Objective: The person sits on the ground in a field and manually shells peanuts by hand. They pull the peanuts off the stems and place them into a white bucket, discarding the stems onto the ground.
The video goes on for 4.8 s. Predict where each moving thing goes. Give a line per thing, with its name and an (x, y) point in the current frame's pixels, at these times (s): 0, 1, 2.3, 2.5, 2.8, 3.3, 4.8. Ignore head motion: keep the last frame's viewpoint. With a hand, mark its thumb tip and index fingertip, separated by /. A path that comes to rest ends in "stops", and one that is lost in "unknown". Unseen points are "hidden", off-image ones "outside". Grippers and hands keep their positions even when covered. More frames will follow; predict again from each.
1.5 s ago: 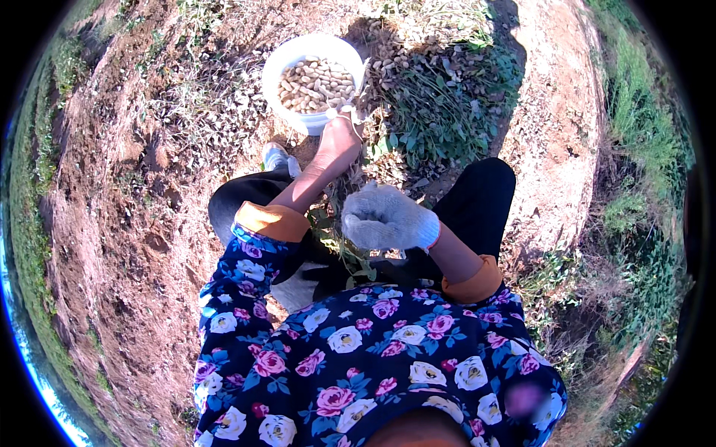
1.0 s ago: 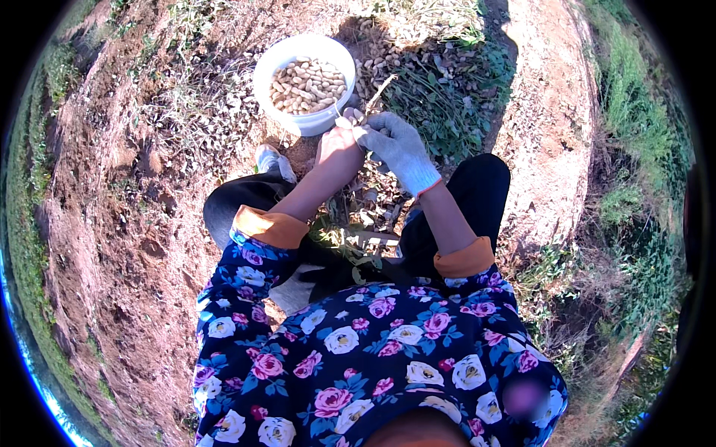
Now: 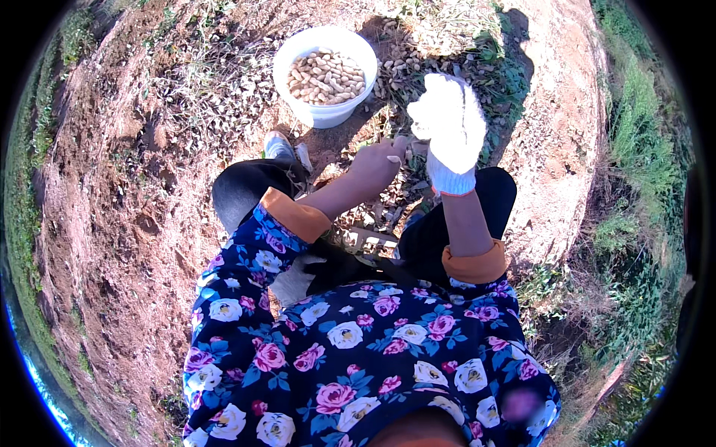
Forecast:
small peanut plant with thin root: (375, 179) (555, 261) hidden hidden hidden hidden hidden
leafy peanut plant bunch with bushy roots: hidden hidden (388, 127) (393, 154) (369, 168) (368, 181) (366, 177)
left hand: (391, 157)/(391, 147) (374, 76)/(379, 74) (416, 153)/(408, 151) (404, 140)/(380, 128) (393, 132)/(394, 119) (393, 138)/(394, 142) (379, 121)/(382, 118)
right hand: (433, 104)/(427, 78) (559, 251)/(572, 247) (392, 137)/(400, 137) (397, 147)/(394, 147) (367, 189)/(377, 183) (366, 203)/(393, 171) (398, 130)/(403, 116)

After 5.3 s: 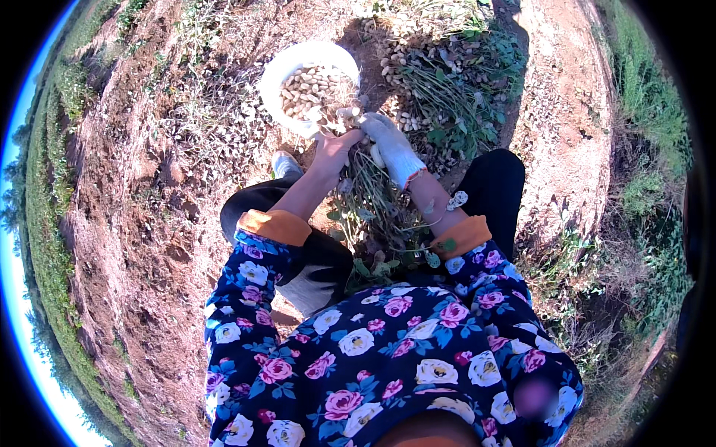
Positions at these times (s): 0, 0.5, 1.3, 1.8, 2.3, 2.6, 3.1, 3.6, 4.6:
leafy peanut plant bunch with bushy roots: (365, 181) (370, 173) (371, 171) (343, 175) (342, 183) (348, 180) (343, 168) (348, 179) (349, 182)
left hand: (358, 131)/(364, 135) (368, 137)/(364, 136) (372, 133)/(358, 122) (333, 122)/(337, 115) (348, 123)/(342, 119) (347, 124)/(340, 126) (341, 126)/(341, 125) (341, 108)/(349, 108) (316, 101)/(338, 99)
right hand: (366, 122)/(362, 121) (366, 119)/(363, 124) (432, 145)/(427, 155) (354, 131)/(345, 133) (344, 169)/(355, 166) (362, 134)/(364, 125) (335, 200)/(339, 197) (355, 133)/(364, 137) (408, 103)/(406, 111)

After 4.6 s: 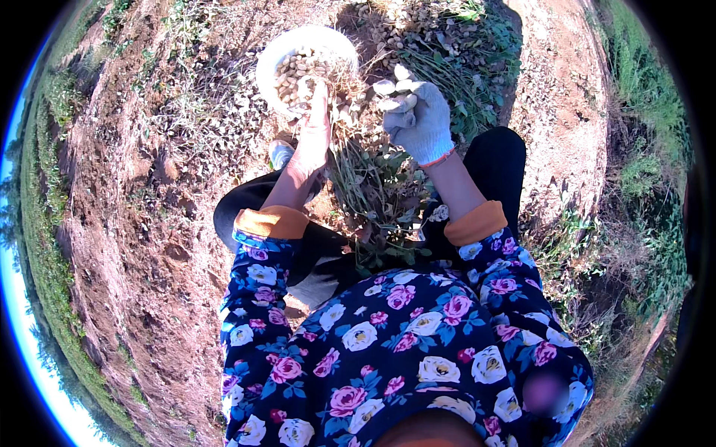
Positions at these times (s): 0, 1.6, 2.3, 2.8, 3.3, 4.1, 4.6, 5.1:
leafy peanut plant bunch with bushy roots: (356, 168) (355, 168) (356, 166) (358, 161) (360, 167) (368, 171) (368, 180) (363, 177)
left hand: (319, 85)/(341, 83) (316, 89)/(350, 94) (348, 114)/(344, 102) (365, 115)/(362, 104) (363, 118)/(364, 112) (370, 120)/(368, 117) (364, 130)/(356, 129) (361, 128)/(354, 128)
right hand: (415, 85)/(414, 93) (364, 165)/(366, 137) (370, 129)/(396, 98) (348, 98)/(365, 72) (367, 85)/(360, 85) (368, 82)/(360, 92) (355, 94)/(358, 104) (354, 98)/(355, 109)

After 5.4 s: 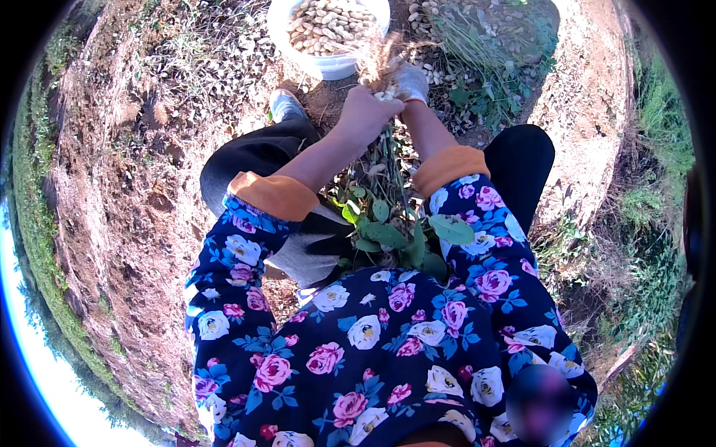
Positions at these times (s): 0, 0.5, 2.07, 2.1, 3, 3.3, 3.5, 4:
leafy peanut plant bunch with bushy roots: (387, 156) (382, 150) (381, 156) (380, 156) (378, 157) (377, 156) (386, 161) (386, 140)
left hand: (402, 107)/(395, 105) (382, 88)/(391, 99) (392, 100)/(393, 109) (393, 101)/(393, 109) (382, 91)/(390, 106) (381, 92)/(382, 109) (403, 117)/(401, 121) (360, 50)/(376, 59)
right hand: (390, 66)/(397, 73) (390, 8)/(391, 1) (411, 92)/(415, 77) (410, 88)/(415, 75) (426, 100)/(415, 102) (398, 105)/(387, 113) (401, 103)/(399, 108) (415, 32)/(418, 30)

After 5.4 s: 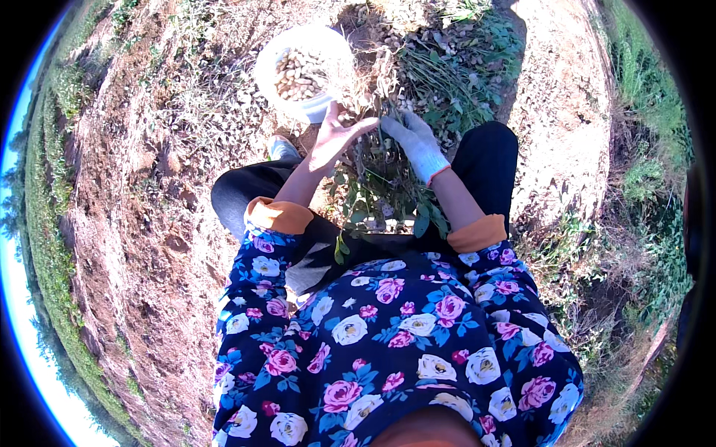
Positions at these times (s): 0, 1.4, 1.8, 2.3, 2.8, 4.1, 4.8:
leafy peanut plant bunch with bushy roots: (380, 151) (398, 183) (387, 181) (391, 175) (386, 173) (412, 138) (574, 238)
left hand: (372, 116)/(354, 99) (401, 166)/(400, 135) (394, 158)/(367, 141) (387, 155)/(372, 133) (391, 155)/(371, 134) (408, 139)/(412, 139) (332, 56)/(323, 47)
right hand: (386, 119)/(387, 118) (396, 147)/(404, 146) (397, 175)/(403, 173) (394, 148)/(406, 144) (338, 69)/(346, 35) (392, 143)/(393, 132) (557, 239)/(555, 233)

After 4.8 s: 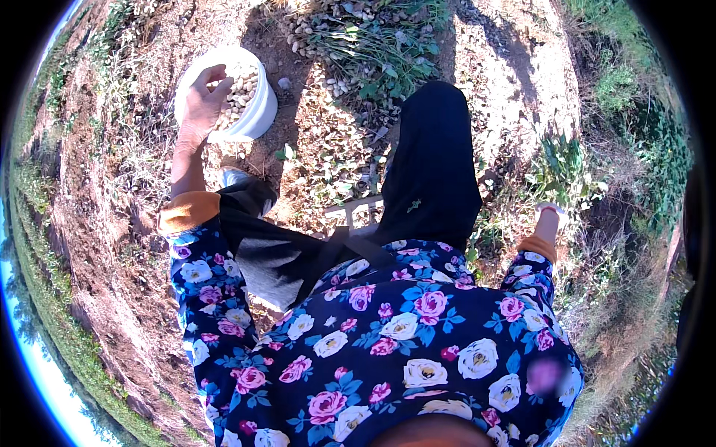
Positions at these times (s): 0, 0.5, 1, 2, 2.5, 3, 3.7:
leafy peanut plant bunch with bushy roots: (559, 173) hidden hidden (547, 187) stops
peanut plant bunch with dense pods: hidden (346, 56) (340, 59) (278, 164) (272, 180) (259, 180) (273, 174)
left hand: (232, 79)/(225, 70) (282, 104)/(278, 97) (284, 142)/(285, 132) (275, 119)/(275, 118) (259, 137)/(244, 118) (238, 146)/(250, 132) (263, 142)/(262, 118)
right hand: (542, 178)/(538, 172) (385, 31)/(388, 12) (332, 67)/(340, 56) (307, 133)/(313, 124) (283, 174)/(292, 153) (327, 107)/(308, 115) (267, 141)/(278, 111)

